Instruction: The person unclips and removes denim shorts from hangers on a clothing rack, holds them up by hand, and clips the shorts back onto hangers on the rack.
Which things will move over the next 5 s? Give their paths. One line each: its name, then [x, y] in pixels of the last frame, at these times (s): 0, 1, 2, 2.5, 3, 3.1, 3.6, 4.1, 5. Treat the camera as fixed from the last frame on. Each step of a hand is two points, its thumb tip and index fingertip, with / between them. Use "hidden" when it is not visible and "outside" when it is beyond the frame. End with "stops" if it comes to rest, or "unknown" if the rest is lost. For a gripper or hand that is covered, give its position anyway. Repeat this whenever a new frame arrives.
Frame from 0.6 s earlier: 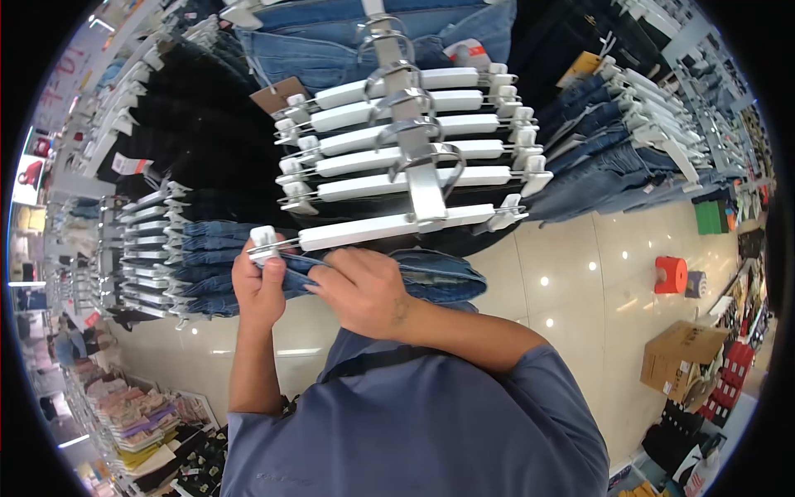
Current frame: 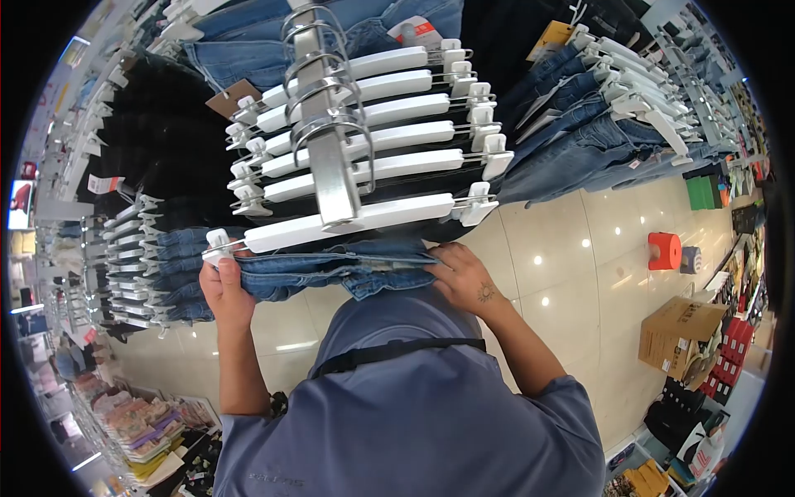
blue denim jeans: [348, 267] [414, 230] [527, 245] [528, 252] [525, 261] [525, 265] [375, 236] [394, 237] [415, 243]
white clip hanger: [354, 219] [376, 189] [380, 202] [379, 203] [374, 204] [376, 205] [388, 198] [403, 190] [367, 213]
left hand: [219, 261]/[235, 244] [287, 238]/[277, 232] [574, 206]/[565, 166] [575, 218]/[560, 188] [570, 222]/[558, 198] [568, 228]/[558, 201] [551, 213]/[548, 173] [297, 258]/[288, 267] [258, 265]/[249, 271]
right hand: [433, 282]/[431, 268] [523, 227]/[524, 223] [547, 236]/[553, 224] [550, 247]/[562, 239] [550, 252]/[562, 240] [545, 250]/[558, 237] [528, 216]/[533, 214] [529, 195]/[541, 180] [247, 262]/[233, 238]

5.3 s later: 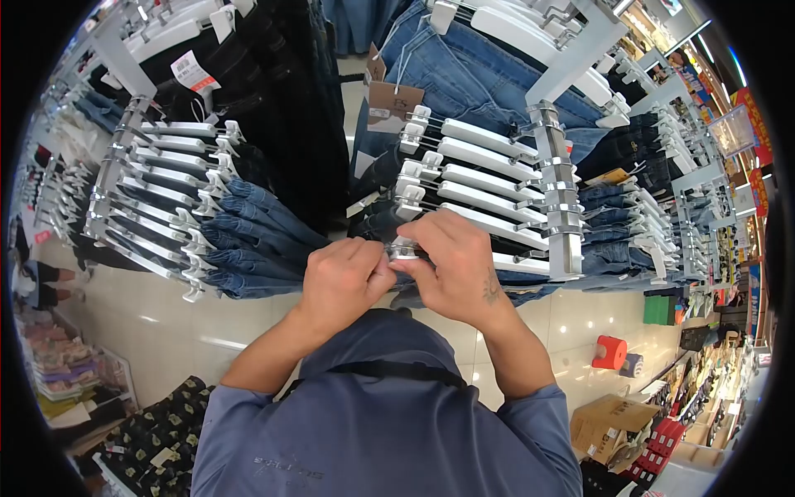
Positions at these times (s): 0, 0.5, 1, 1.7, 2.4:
blue denim jeans: [519, 292] [487, 278] [436, 260] stops
left hand: [382, 260]/[376, 259] [386, 249]/[380, 239] [367, 312]/[359, 305] [228, 343]/[227, 337] [101, 252]/[98, 235]
right hand: [403, 261]/[409, 234] [413, 293]/[410, 273] [435, 308]/[430, 292] [287, 338]/[283, 335] [215, 295]/[217, 260]

